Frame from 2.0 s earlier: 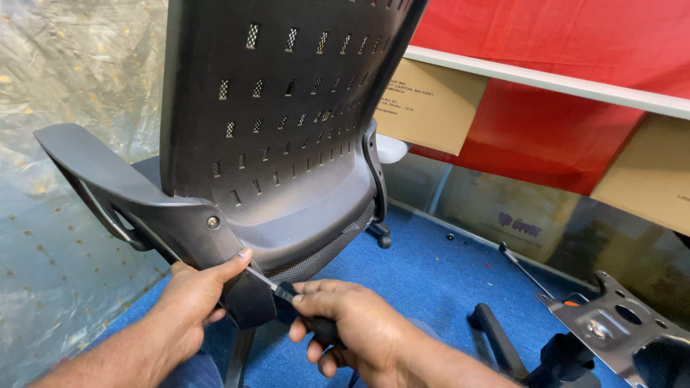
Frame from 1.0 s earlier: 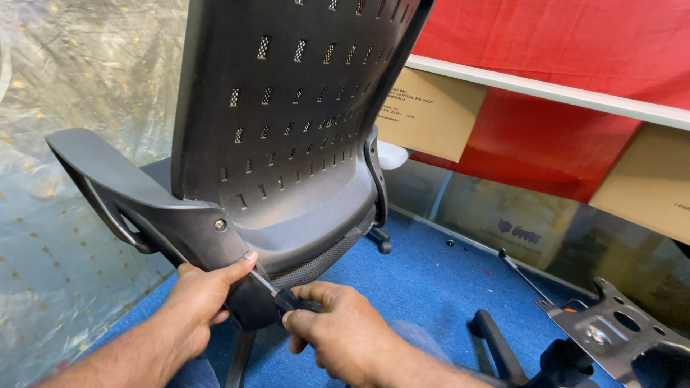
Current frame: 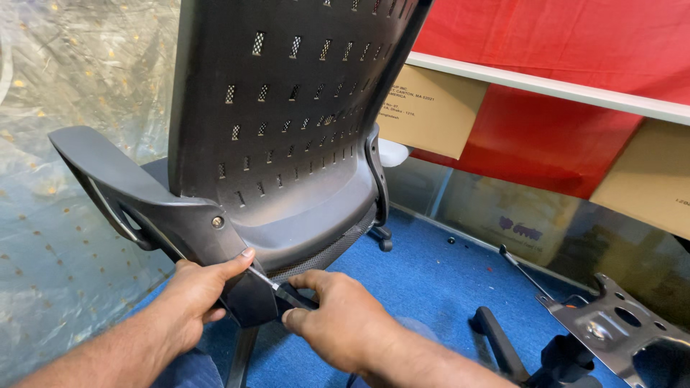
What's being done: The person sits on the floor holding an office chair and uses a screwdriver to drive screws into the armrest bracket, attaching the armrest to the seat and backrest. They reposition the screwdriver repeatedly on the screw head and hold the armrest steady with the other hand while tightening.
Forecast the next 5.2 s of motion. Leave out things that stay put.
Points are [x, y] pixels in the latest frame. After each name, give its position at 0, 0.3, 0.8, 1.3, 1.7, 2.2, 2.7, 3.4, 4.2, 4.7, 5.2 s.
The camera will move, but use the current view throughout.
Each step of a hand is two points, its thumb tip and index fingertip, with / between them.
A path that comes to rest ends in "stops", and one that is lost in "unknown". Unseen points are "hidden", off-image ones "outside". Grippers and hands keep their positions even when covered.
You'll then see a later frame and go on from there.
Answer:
right hand: [286, 318]/[287, 288] [291, 299]/[283, 312] [277, 297]/[276, 314] [276, 302]/[272, 314] [275, 306]/[272, 316] [281, 313]/[273, 299] [283, 300]/[283, 276] [281, 297]/[277, 281] [275, 300]/[271, 289] [277, 305]/[269, 298] [285, 317]/[276, 279]

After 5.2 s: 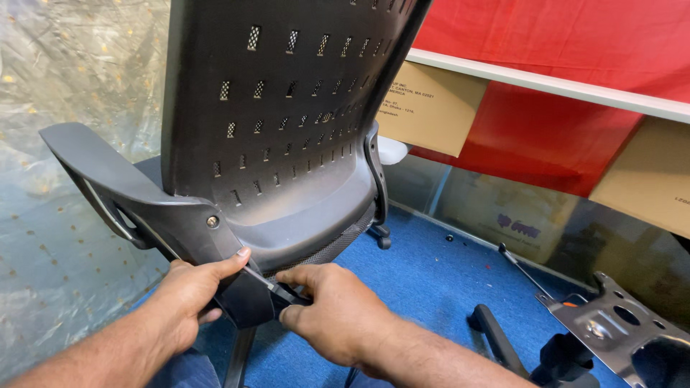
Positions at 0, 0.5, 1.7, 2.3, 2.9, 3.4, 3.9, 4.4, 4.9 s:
black-handled screwdriver: [287, 294] [294, 304] [294, 305] [298, 309] [296, 314] [286, 301] [297, 288] [288, 297] [293, 293]
left hand: [245, 251]/[209, 268] [245, 252]/[214, 270] [244, 257]/[226, 262] [240, 271]/[225, 259] [243, 266]/[224, 259] [238, 257]/[222, 255] [239, 256]/[227, 262] [245, 259]/[242, 267] [228, 257]/[229, 264]
right hand: [281, 317]/[273, 278] [288, 289]/[271, 297] [289, 348]/[286, 289] [301, 354]/[299, 304] [299, 335]/[294, 305] [292, 297]/[274, 297] [309, 260]/[288, 276] [292, 315]/[273, 293] [317, 267]/[302, 296]

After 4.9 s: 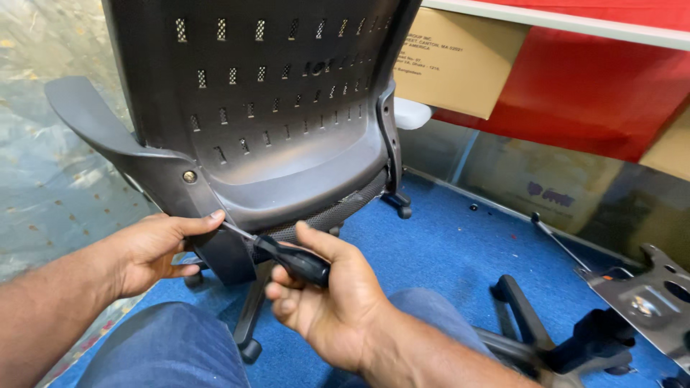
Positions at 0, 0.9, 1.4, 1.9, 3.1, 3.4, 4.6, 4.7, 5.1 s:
black-handled screwdriver: [276, 251] [276, 247] [267, 260] [265, 252] [277, 243] [259, 274] [260, 253] stops
right hand: [303, 224]/[285, 254] [314, 215]/[282, 239] [272, 255]/[264, 273] [287, 226]/[265, 247] [293, 229]/[277, 243] [250, 290]/[252, 261] [264, 244]/[262, 247] [253, 251]/[245, 240] [260, 239]/[252, 249]

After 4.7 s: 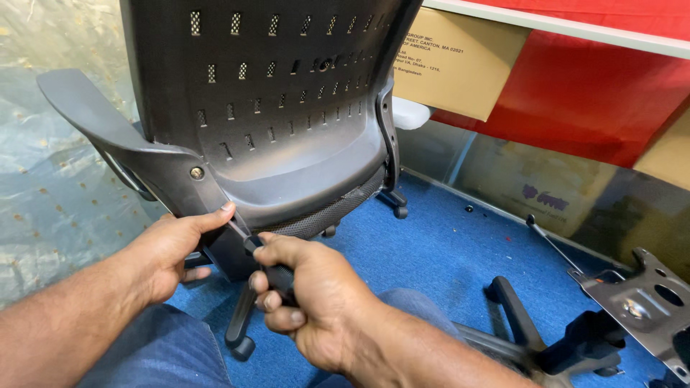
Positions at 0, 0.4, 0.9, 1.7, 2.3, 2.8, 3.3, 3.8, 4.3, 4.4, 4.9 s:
black-handled screwdriver: [263, 254] [265, 256] [278, 247] [272, 250] [273, 246] [261, 273] [273, 254] [264, 261] [258, 268] [257, 268] [278, 247]
left hand: [233, 207]/[228, 214] [227, 212]/[229, 218] [229, 211]/[221, 218] [211, 191]/[222, 213] [230, 202]/[222, 213] stops
right hand: [259, 249]/[250, 238] [266, 238]/[256, 248] [295, 229]/[280, 251] [289, 236]/[282, 264] [321, 220]/[286, 249] [256, 311]/[270, 251] [296, 240]/[285, 269] [285, 241]/[261, 270] [253, 267]/[254, 253] [247, 265]/[262, 249] [301, 222]/[272, 235]

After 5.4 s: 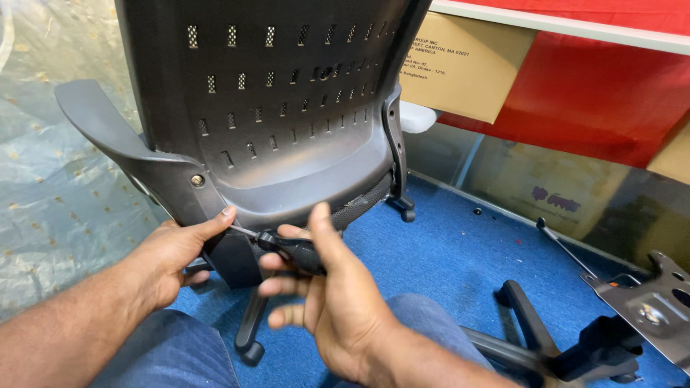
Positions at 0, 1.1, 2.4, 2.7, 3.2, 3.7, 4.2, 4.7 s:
black-handled screwdriver: [278, 245] [272, 257] [261, 254] [278, 256] [265, 264] [272, 251] [261, 256] [269, 257]
right hand: [325, 208]/[277, 232] [290, 242]/[283, 267] [253, 253]/[256, 244] [334, 225]/[272, 262] [247, 271]/[265, 245] [291, 234]/[272, 270] [268, 228]/[256, 264] [287, 248]/[279, 278]

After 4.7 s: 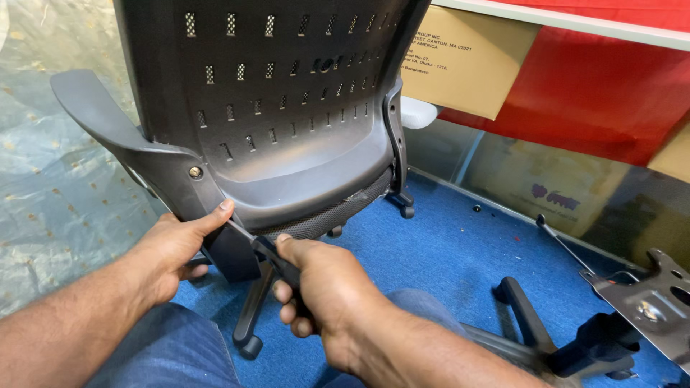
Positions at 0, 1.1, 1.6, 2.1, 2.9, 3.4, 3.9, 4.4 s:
black-handled screwdriver: [267, 251] [274, 245] [271, 241] [276, 243] [289, 231] [290, 257] [286, 277] [293, 273]
left hand: [232, 203]/[224, 217] [227, 205]/[222, 218] [228, 203]/[223, 220] [201, 202]/[192, 210] [208, 229]/[198, 215] [234, 216]/[189, 189] [239, 219]/[216, 196] [239, 224]/[228, 212]
right hand: [285, 242]/[277, 272] [284, 256]/[278, 240] [283, 234]/[275, 253] [278, 254]/[286, 240] [304, 241]/[301, 227] [310, 276]/[303, 265] [305, 292]/[297, 300] [310, 288]/[304, 279]

